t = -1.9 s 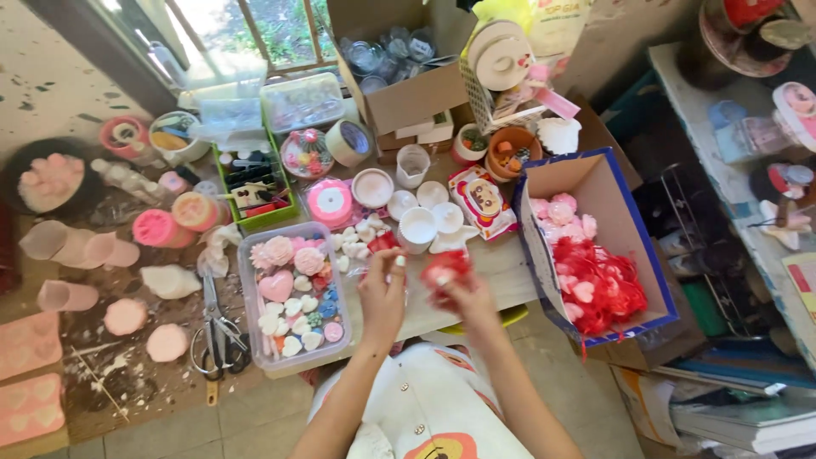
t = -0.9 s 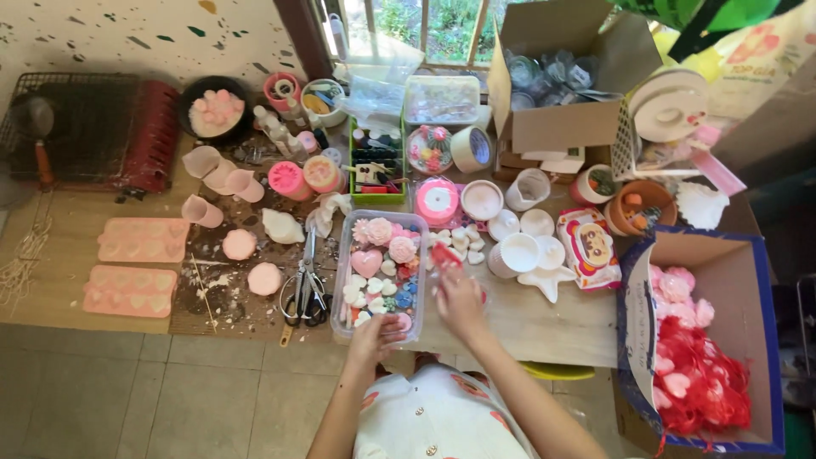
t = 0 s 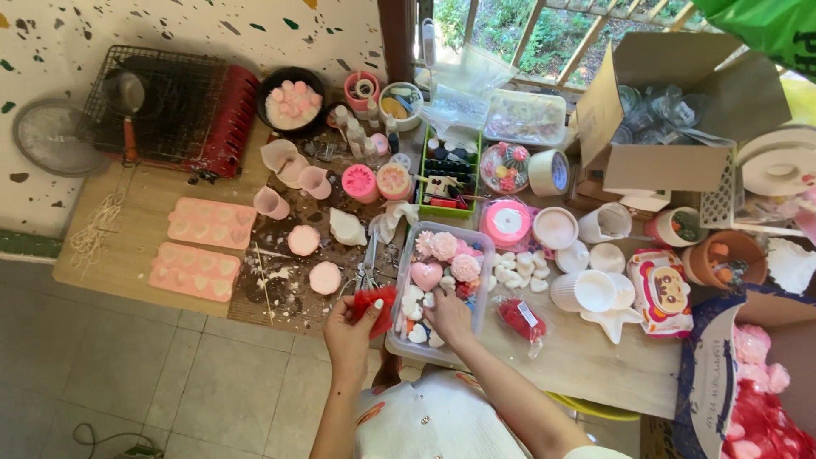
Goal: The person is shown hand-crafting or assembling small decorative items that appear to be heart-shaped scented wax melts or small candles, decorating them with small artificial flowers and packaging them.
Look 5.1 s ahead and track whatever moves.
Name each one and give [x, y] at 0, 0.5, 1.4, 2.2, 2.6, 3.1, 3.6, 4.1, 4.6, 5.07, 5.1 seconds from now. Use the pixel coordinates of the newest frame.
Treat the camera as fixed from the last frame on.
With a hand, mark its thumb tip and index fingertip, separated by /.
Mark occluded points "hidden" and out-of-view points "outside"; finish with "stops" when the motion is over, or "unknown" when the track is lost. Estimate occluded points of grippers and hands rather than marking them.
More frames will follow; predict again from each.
red organza drawstring pouch: [374, 309] [400, 307] [543, 393] [561, 399] [556, 384] [537, 366] [533, 367] [560, 383] [564, 383] stops
white wax heart: [431, 300] [464, 273] [521, 305] [508, 345] [508, 341] [497, 324] [493, 330] [499, 333] [506, 336] [512, 339] [513, 339]
left hand: [376, 302]/[368, 302] [421, 309]/[406, 292] [508, 306]/[516, 301] [510, 289]/[527, 305] [499, 282]/[520, 280] [473, 275]/[486, 281] [485, 289]/[502, 294] [514, 313]/[524, 301] [507, 316]/[512, 309] [523, 307]/[528, 308] [522, 306]/[527, 306]
right hand: [425, 309]/[434, 292] [479, 282]/[473, 272] [524, 325]/[530, 316] [537, 329]/[529, 306] [557, 329]/[550, 323] [594, 335]/[573, 334] [584, 317]/[564, 318] [527, 321]/[533, 306] [513, 322]/[516, 307] [536, 318]/[528, 311] [535, 319]/[529, 311]

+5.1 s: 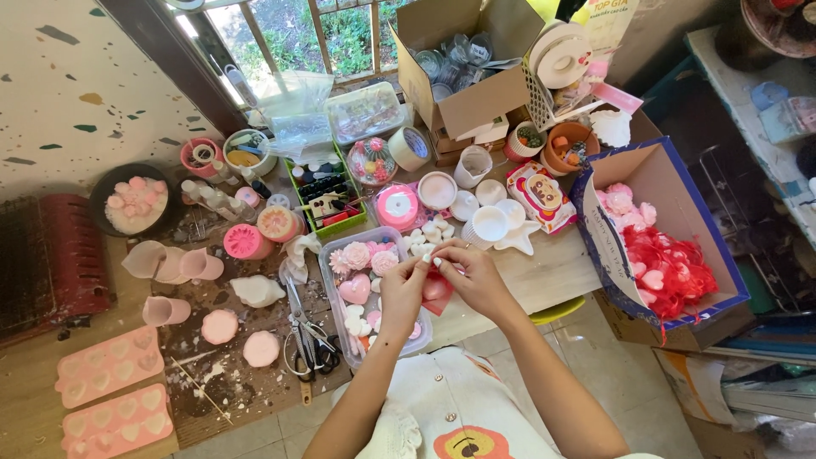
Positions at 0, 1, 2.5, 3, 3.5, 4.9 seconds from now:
red organza drawstring pouch: [437, 291] [440, 291] [442, 291] [445, 287] [425, 274] [681, 268]
white wax heart: [435, 291] [438, 288] [441, 287] [443, 280] [423, 275] [673, 268]
left hand: [427, 260]/[433, 258] [428, 260]/[430, 268] [432, 258]/[436, 269] [434, 247]/[439, 259] [393, 233]/[404, 239] [346, 252]/[350, 243]
right hand: [440, 264]/[433, 261] [445, 269]/[443, 271] [449, 270]/[446, 261] [447, 268]/[446, 257] [463, 282]/[470, 276] [677, 268]/[695, 262]

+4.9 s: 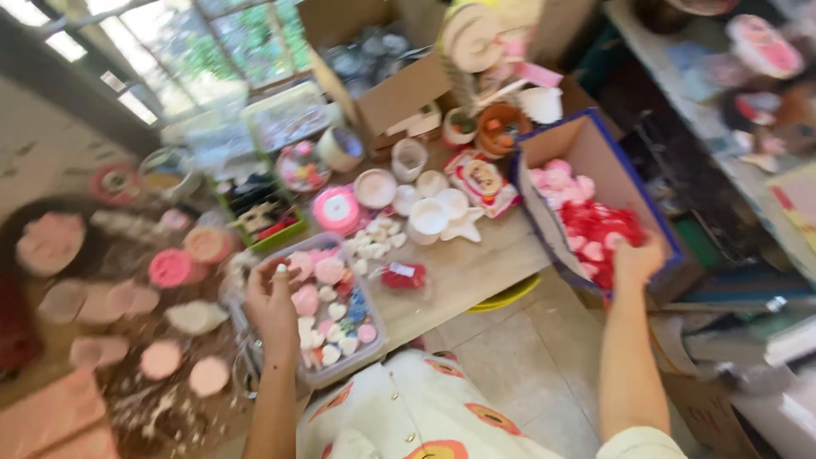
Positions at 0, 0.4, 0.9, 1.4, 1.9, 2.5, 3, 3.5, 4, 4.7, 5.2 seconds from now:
clear packet of red pouches: [404, 275] [399, 278] [351, 293] [369, 295] [383, 306] [399, 285] [386, 273] [383, 271] [345, 282] stops
red organza drawstring pouch: hidden hidden hidden hidden hidden [458, 278] [432, 276] [453, 264] [364, 292] [275, 313] [285, 302]
red organza drawstring pouch: hidden hidden hidden hidden hidden hidden hidden [390, 260] [370, 253] stops
white wax heart: hidden hidden hidden hidden hidden hidden hidden hidden hidden [352, 348] [360, 310]
left hand: [283, 274]/[286, 264] [237, 329]/[237, 323] [366, 299]/[350, 287] [355, 286]/[370, 269] [374, 287]/[387, 278] [386, 286]/[391, 282] [403, 283]/[408, 285] [384, 269]/[380, 266] [345, 292]/[346, 297] [267, 316]/[270, 310] [284, 294]/[273, 286]
right hand: [620, 238]/[636, 230] [417, 287]/[419, 257] [386, 306]/[384, 277] [412, 294]/[411, 278] [429, 297]/[417, 284] [473, 276]/[472, 268] [446, 280]/[445, 280] [459, 273]/[457, 274] [385, 294]/[382, 290] [356, 357]/[345, 345] [365, 315]/[359, 302]

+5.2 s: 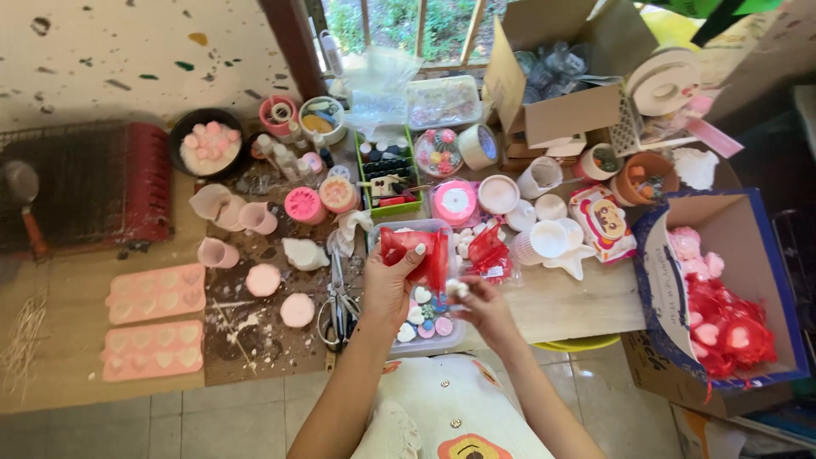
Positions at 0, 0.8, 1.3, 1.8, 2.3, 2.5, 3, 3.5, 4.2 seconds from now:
red organza drawstring pouch: [416, 256] [503, 263] [522, 263] [527, 260] [563, 285] [568, 276] [565, 281] [542, 268] [528, 262]
white wax heart: [456, 291] [547, 286] [545, 272] [549, 283] [554, 295] [555, 286] [558, 297] [533, 279] [522, 269]
left hand: [419, 249]/[408, 238] [512, 256]/[500, 242] [537, 264]/[521, 247] [539, 265]/[537, 251] [542, 261]/[554, 256] [558, 260]/[558, 254] [551, 245]/[552, 246] [496, 225]/[507, 232] [521, 233]/[516, 238]
right hand: [461, 296]/[458, 283] [555, 286]/[561, 264] [562, 278]/[572, 265] [555, 280]/[567, 262] [592, 275]/[588, 264] [606, 268]/[609, 244] [609, 263]/[607, 254] [619, 261]/[612, 255] [574, 239]/[579, 222]

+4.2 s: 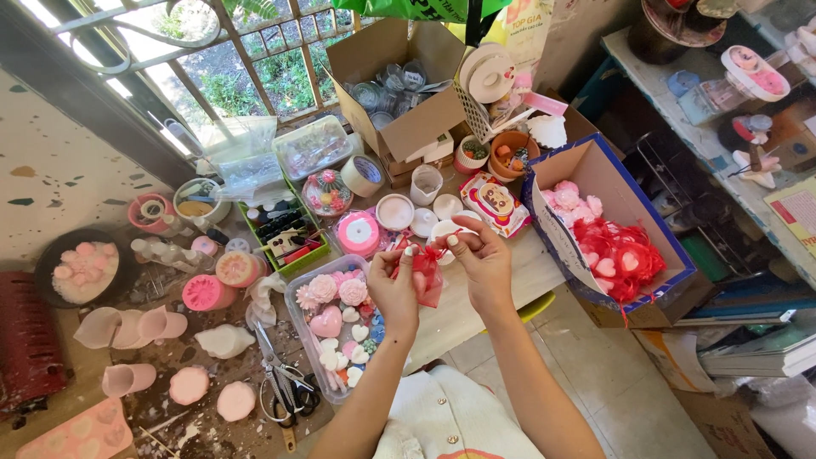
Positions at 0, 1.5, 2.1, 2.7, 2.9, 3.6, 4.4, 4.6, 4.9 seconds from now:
red organza drawstring pouch: [425, 274] [459, 289] [458, 290] [459, 281] [450, 279] [450, 283] [433, 274] stops
white wax heart: [422, 282] [462, 304] [458, 295] [457, 287] [448, 286] [445, 289] [428, 282] stops
left hand: [411, 249]/[409, 255] [464, 296]/[455, 266] [444, 259]/[455, 254] [446, 257]/[449, 257] [440, 254]/[443, 255] [433, 255]/[437, 256] [402, 248]/[409, 249] [396, 249]/[405, 250] [390, 250]/[400, 251]
right hand: [452, 239]/[452, 222] [465, 232]/[463, 232] [458, 264]/[456, 263] [466, 253]/[465, 248] [458, 267]/[454, 254] [450, 273]/[444, 262] [484, 261]/[484, 258] [483, 265]/[483, 264] [483, 270]/[486, 268]

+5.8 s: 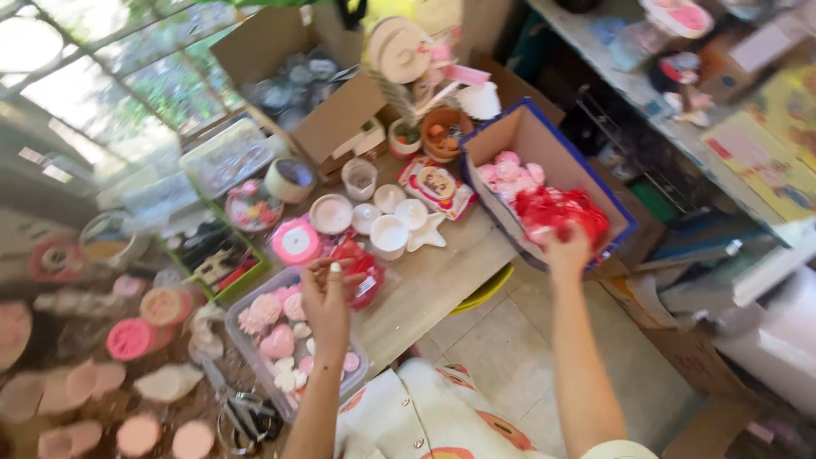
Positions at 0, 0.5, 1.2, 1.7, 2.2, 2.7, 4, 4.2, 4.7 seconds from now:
red organza drawstring pouch: [349, 256] [349, 256] [338, 263] [323, 275] [256, 351] [205, 390] [233, 367] [259, 350] [281, 339]
white wax heart: [497, 249] [563, 228] stops
white wax heart: hidden hidden hidden hidden hidden hidden [279, 321] [296, 314] hidden
left hand: [334, 269]/[335, 263] [206, 351]/[203, 348] [256, 354]/[257, 349] [274, 346]/[275, 342] [279, 361]/[277, 348] [228, 374]/[227, 362] [275, 355]/[270, 346] [293, 345]/[285, 335] [319, 324]/[314, 305]
right hand: [542, 230]/[553, 222] [367, 285]/[364, 266] [346, 280]/[356, 258] [350, 266]/[349, 259] [289, 322]/[289, 322] [296, 391]/[286, 373] [294, 320]/[293, 297] [306, 322]/[308, 299] [315, 310]/[320, 300]

